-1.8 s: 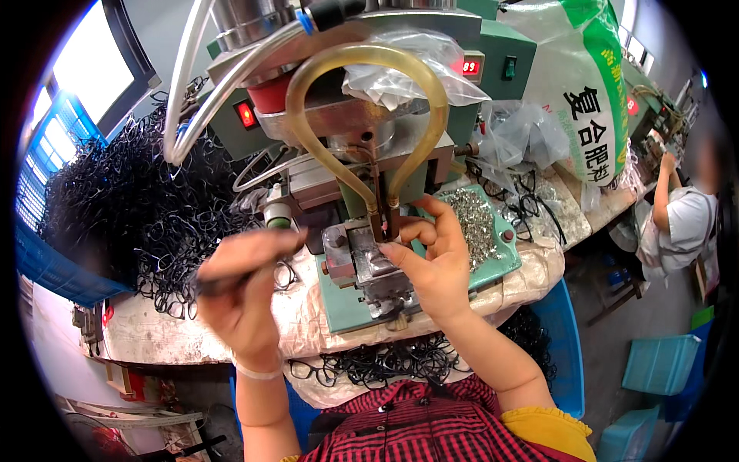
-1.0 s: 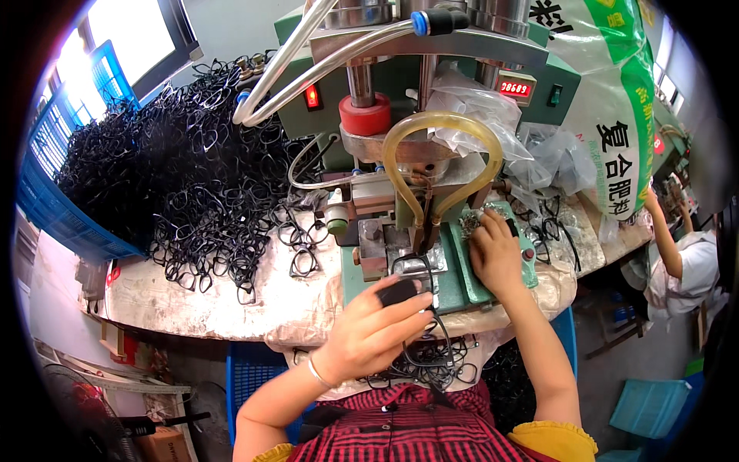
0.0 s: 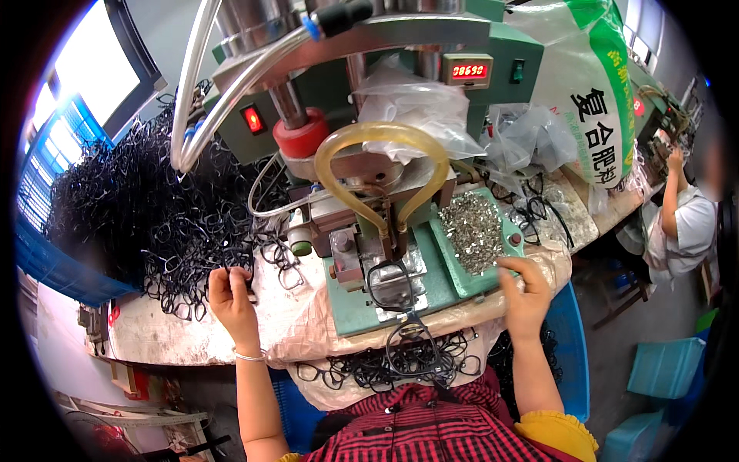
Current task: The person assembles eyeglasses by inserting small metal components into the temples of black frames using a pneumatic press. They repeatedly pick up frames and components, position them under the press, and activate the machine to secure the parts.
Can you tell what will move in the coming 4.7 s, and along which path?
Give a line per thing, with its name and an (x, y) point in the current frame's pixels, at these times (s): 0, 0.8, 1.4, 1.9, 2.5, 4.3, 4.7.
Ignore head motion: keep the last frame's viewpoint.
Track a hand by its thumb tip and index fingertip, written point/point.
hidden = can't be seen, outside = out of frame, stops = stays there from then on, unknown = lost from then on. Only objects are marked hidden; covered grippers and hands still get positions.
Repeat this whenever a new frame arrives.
black eyeglass frame: (237, 273) (242, 251) (404, 308) (404, 316) (404, 316) hidden hidden
black eyeglass frame: hidden hidden hidden hidden hidden (261, 318) (282, 326)
left hand: (236, 268)/(241, 278) (275, 258)/(285, 258) (400, 326)/(412, 314) (275, 283)/(279, 268) (196, 255)/(198, 255) (251, 303)/(258, 297) (275, 309)/(283, 305)
right hand: (502, 271)/(502, 263) (398, 264)/(413, 216) (479, 230)/(484, 226) (488, 228)/(486, 222) (490, 240)/(489, 232) (403, 237)/(396, 233) (422, 233)/(411, 225)

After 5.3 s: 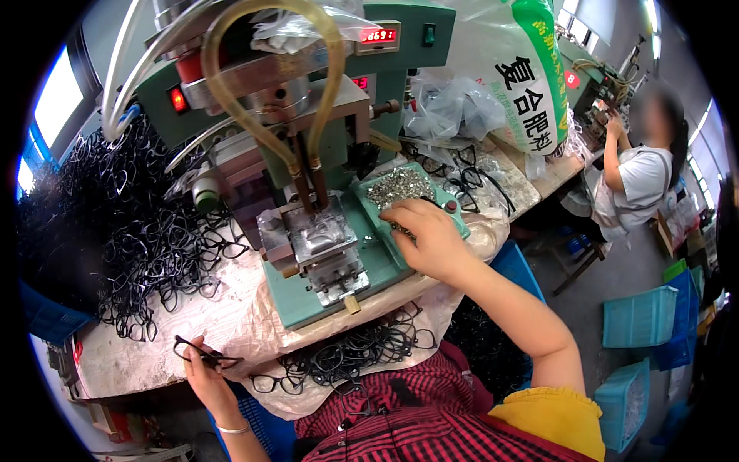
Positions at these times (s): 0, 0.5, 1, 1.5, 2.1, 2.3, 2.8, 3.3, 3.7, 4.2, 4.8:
black eyeglass frame: (206, 353) (211, 338) (347, 288) (349, 280) (343, 289) (343, 289) (343, 289) (343, 289) (343, 289) hidden hidden
black eyeglass frame: hidden hidden hidden hidden hidden (179, 222) (181, 282) (203, 290) (260, 316) (336, 286) (340, 288)
left hand: (192, 348)/(200, 339) (204, 341)/(209, 329) (335, 309)/(351, 288) (339, 309)/(359, 284) (185, 251)/(191, 234) (175, 235)/(176, 224) (172, 260)/(184, 271) (181, 273)/(199, 269) (225, 265)/(250, 269) (336, 269)/(349, 282) (216, 322)/(220, 316)
right hand: (396, 235)/(386, 221) (369, 251)/(367, 250) (418, 220)/(417, 213) (437, 202)/(434, 193) (403, 208)/(404, 201) (415, 219)/(417, 210) (410, 243)/(412, 231) (335, 222)/(346, 186) (338, 240)/(339, 190) (414, 211)/(415, 202) (374, 239)/(369, 236)

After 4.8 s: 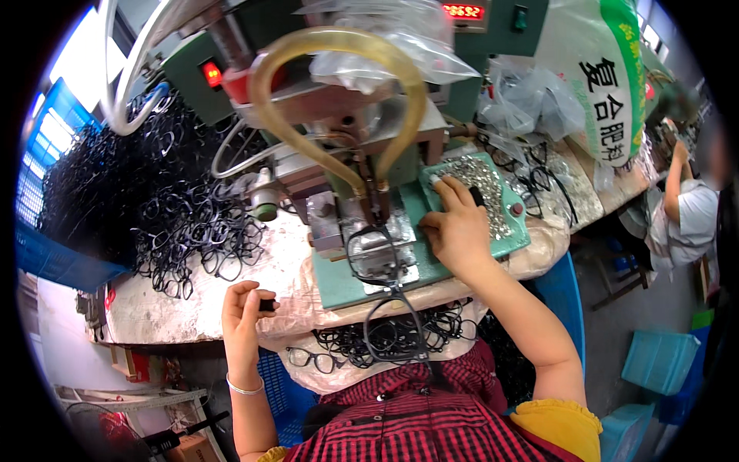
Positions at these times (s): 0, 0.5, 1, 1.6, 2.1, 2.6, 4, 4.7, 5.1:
black eyeglass frame: hidden (238, 238) (236, 249) (207, 202) (383, 290) (394, 293) (391, 287) hidden hidden
black eyeglass frame: hidden hidden hidden hidden hidden hidden (254, 238) (387, 291) (394, 293)
left hand: (256, 292)/(261, 286) (243, 248)/(236, 237) (231, 242)/(232, 240) (227, 209)/(224, 193) (369, 300)/(379, 293) (392, 298)/(402, 289) (248, 220)/(250, 222) (379, 302)/(382, 293) (395, 300)/(398, 290)
right hand: (433, 230)/(429, 225) (448, 205)/(451, 197) (426, 215)/(425, 205) (381, 215)/(405, 178) (435, 217)/(449, 164) (437, 229)/(437, 223) (405, 210)/(414, 185) (438, 211)/(450, 163) (442, 227)/(440, 223)

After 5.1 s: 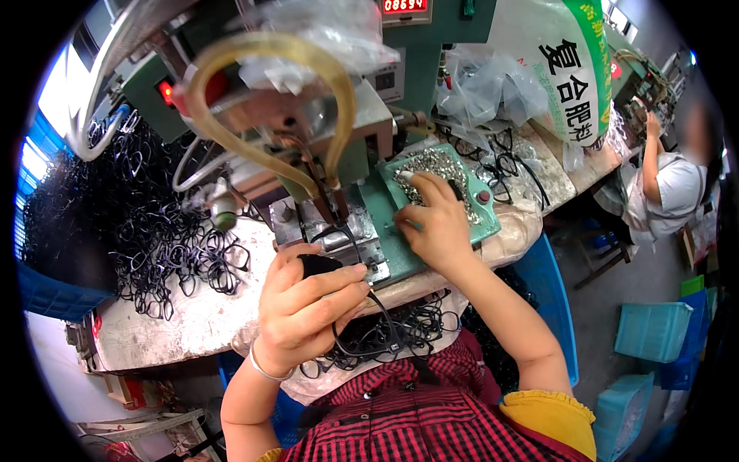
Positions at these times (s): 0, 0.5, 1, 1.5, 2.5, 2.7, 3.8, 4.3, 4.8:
black eyeglass frame: hidden hidden hidden hidden hidden hidden hidden (236, 260) (209, 261)
left hand: (363, 299)/(365, 288) (364, 303)/(364, 290) (194, 237)/(192, 232) (208, 241)/(207, 240) (364, 302)/(368, 288) (367, 300)/(369, 289) (189, 235)/(188, 245) (230, 241)/(219, 254) (222, 265)/(225, 261)
right hand: (408, 222)/(406, 218) (391, 220)/(389, 217) (425, 193)/(423, 185) (360, 212)/(367, 182) (431, 207)/(431, 193) (408, 228)/(406, 222) (445, 222)/(443, 211) (360, 210)/(382, 164) (393, 235)/(395, 182)

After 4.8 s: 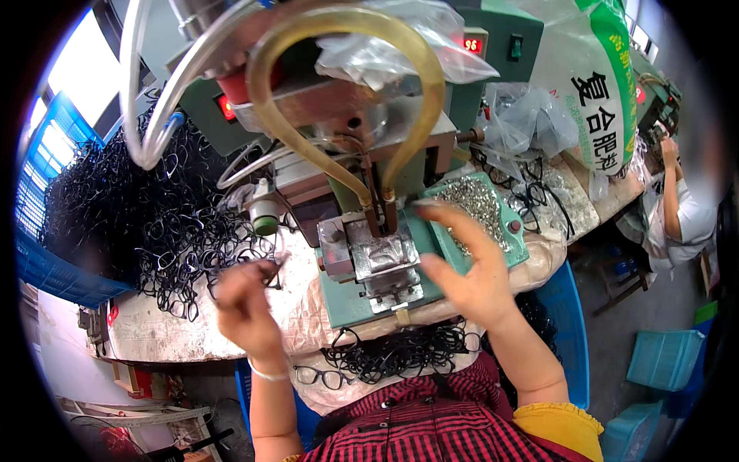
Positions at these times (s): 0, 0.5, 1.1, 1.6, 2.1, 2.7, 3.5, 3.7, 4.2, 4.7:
black eyeglass frame: (248, 275) (243, 309) (227, 310) (241, 325) (261, 308) (322, 346) (402, 313) (393, 311) stops
left hand: (261, 281)/(264, 277) (277, 296)/(287, 316) (279, 288)/(269, 286) (244, 325)/(240, 308) (254, 312)/(257, 296) (341, 344)/(340, 344) (394, 324)/(408, 312) (344, 327)/(343, 315) (252, 249)/(249, 244) (239, 266)/(247, 263)
right hand: (428, 261)/(431, 211) (458, 225)/(465, 213) (474, 210)/(473, 205) (395, 239)/(397, 223) (388, 272)/(401, 227) (394, 258)/(396, 245) (507, 219)/(506, 212) (464, 222)/(462, 212) (444, 294)/(461, 250) (493, 272)/(510, 243)

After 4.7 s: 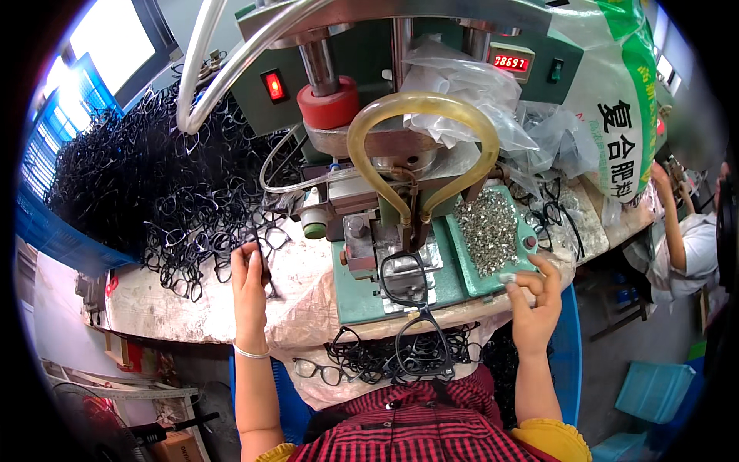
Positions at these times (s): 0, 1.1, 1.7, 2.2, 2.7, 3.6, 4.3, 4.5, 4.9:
black eyeglass frame: (261, 256) (417, 310) (414, 313) (288, 290) (240, 290) (223, 234) (239, 237) (254, 236) (268, 294)
left hand: (252, 251)/(260, 248) (409, 323)/(420, 318) (407, 323)/(419, 318) (277, 306)/(282, 291) (251, 305)/(264, 272) (207, 250)/(215, 222) (222, 257)/(232, 230) (235, 254)/(247, 231) (251, 303)/(258, 295)
right hand: (507, 284)/(526, 258) (480, 239)/(486, 222) (497, 262)/(500, 257) (422, 240)/(422, 231) (401, 248)/(405, 238) (412, 206)/(416, 200) (423, 216)/(414, 214) (434, 214)/(426, 211) (466, 252)/(463, 241)

